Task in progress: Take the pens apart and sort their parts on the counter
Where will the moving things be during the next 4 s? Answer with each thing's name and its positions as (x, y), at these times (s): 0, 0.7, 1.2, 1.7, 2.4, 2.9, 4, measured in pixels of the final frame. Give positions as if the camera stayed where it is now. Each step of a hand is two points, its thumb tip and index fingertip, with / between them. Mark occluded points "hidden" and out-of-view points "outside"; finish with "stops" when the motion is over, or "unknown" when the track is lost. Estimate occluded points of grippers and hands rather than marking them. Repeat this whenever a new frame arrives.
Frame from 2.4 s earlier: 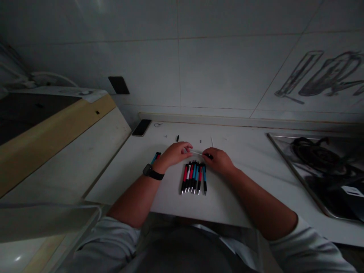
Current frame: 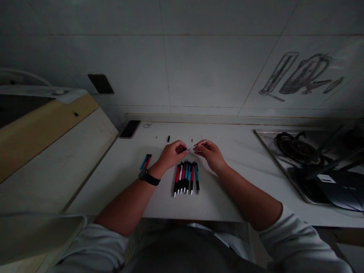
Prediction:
black pen grip section: (183, 150) (182, 151) (181, 151) (180, 150) (179, 146) (177, 145) (174, 144)
white ink refill: (201, 143) (207, 138) (205, 140) (202, 142) (200, 140) (204, 144) (203, 141)
left hand: (187, 152)/(186, 150) (186, 153)/(186, 151) (185, 153)/(186, 151) (185, 152)/(185, 149) (185, 148)/(184, 146) (182, 147)/(182, 145) (178, 145)/(178, 143)
right hand: (199, 144)/(199, 145) (208, 141)/(207, 138) (207, 142)/(205, 142) (200, 145)/(198, 143) (197, 136)/(197, 137) (195, 138)/(196, 138) (188, 154)/(187, 154)

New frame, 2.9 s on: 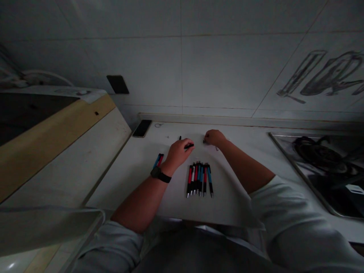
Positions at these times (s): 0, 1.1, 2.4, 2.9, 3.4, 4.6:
black pen grip section: (189, 146) (186, 145) (189, 148) (191, 149) (192, 150) (203, 149)
small white pen part: hidden (197, 153) (232, 142) (238, 141) (238, 142) (231, 146)
right hand: (205, 139)/(206, 139) (199, 155)/(198, 155) (232, 143)/(231, 142) (233, 141)/(234, 139) (236, 141)/(234, 140) (208, 146)/(207, 154)

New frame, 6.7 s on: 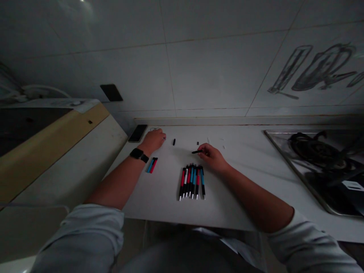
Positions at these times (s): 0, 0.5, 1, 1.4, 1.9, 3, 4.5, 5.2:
black pen grip section: (197, 152) (197, 152) (197, 153) (197, 153) (197, 153) (197, 153) (174, 141) (175, 142)
left hand: (164, 140)/(164, 140) (163, 141)/(164, 141) (165, 141)/(166, 140) (165, 141)/(166, 141) (163, 141)/(164, 141) (162, 141)/(166, 135) (174, 147)/(177, 139) (174, 147)/(178, 140)

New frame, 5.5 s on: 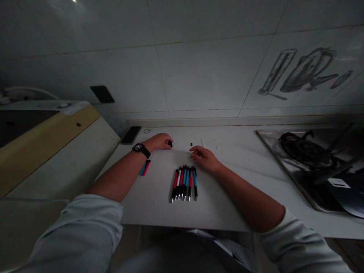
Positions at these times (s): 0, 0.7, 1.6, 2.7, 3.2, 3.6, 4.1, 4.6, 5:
blue pen barrel: (195, 179) (195, 179) (195, 179) (195, 179) (195, 179) (195, 179) (199, 169) (191, 162) (186, 156)
black pen grip section: (196, 192) (196, 192) (196, 192) (196, 192) (196, 192) (196, 192) (210, 185) (204, 171) (199, 160)
left hand: (170, 148)/(172, 143) (168, 147)/(173, 143) (170, 146)/(174, 138) (177, 154)/(181, 149) (177, 155)/(182, 150) (178, 155)/(182, 150) (179, 156)/(183, 152) (185, 162)/(188, 155) (182, 156)/(183, 155)
right hand: (192, 156)/(190, 152) (192, 157)/(189, 154) (195, 155)/(192, 154) (206, 153)/(204, 152) (205, 153)/(203, 153) (198, 162)/(198, 161) (200, 171)/(195, 160) (196, 162)/(192, 155) (194, 161)/(192, 152)

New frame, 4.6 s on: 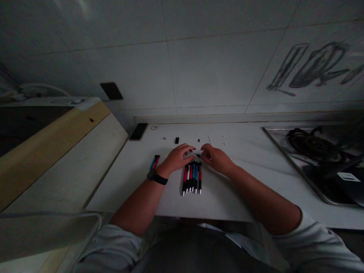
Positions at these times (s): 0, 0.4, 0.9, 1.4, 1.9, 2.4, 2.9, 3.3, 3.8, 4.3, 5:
blue pen barrel: (200, 156) (196, 151) (196, 147) (195, 148) (194, 148) (194, 149) (195, 150) (195, 149) (195, 150) (189, 143) (185, 149)
black pen grip section: (214, 165) (209, 154) (209, 149) (209, 149) (208, 149) (207, 151) (206, 151) (206, 152) (208, 152) (211, 151) (211, 151)
left hand: (194, 157)/(196, 150) (191, 151)/(192, 150) (187, 149)/(188, 145) (188, 150)/(189, 148) (187, 148)/(188, 147) (187, 148)/(188, 147) (187, 149)/(188, 147) (188, 149)/(188, 148) (188, 149)/(189, 148) (182, 143)/(181, 141) (184, 146)/(182, 141)
right hand: (204, 158)/(201, 151) (202, 156)/(200, 148) (205, 150)/(202, 149) (205, 149)/(202, 150) (204, 150)/(202, 149) (204, 152)/(203, 151) (204, 154)/(203, 152) (203, 152)/(202, 152) (202, 154)/(201, 152) (207, 151)/(204, 151) (208, 152)/(207, 153)

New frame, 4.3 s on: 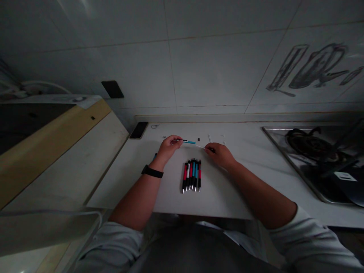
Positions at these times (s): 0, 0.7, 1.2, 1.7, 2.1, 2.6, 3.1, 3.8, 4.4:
blue pen barrel: (189, 142) (185, 147) (163, 151) (163, 162) (161, 163) (161, 162) (158, 161) stops
black pen grip section: (211, 149) (211, 150) (211, 151) (211, 151) (211, 151) (210, 151) (211, 150) (202, 152) (191, 153)
white ink refill: (200, 147) (202, 148) (201, 148) (202, 149) (202, 148) (201, 148) (201, 147) (207, 141) (207, 143)
left hand: (183, 141)/(182, 140) (184, 144)/(182, 140) (166, 143)/(165, 142) (168, 156)/(167, 154) (167, 156)/(168, 155) (165, 155)/(165, 154) (161, 155)/(160, 155) (183, 145)/(182, 142) (195, 155)/(197, 151)

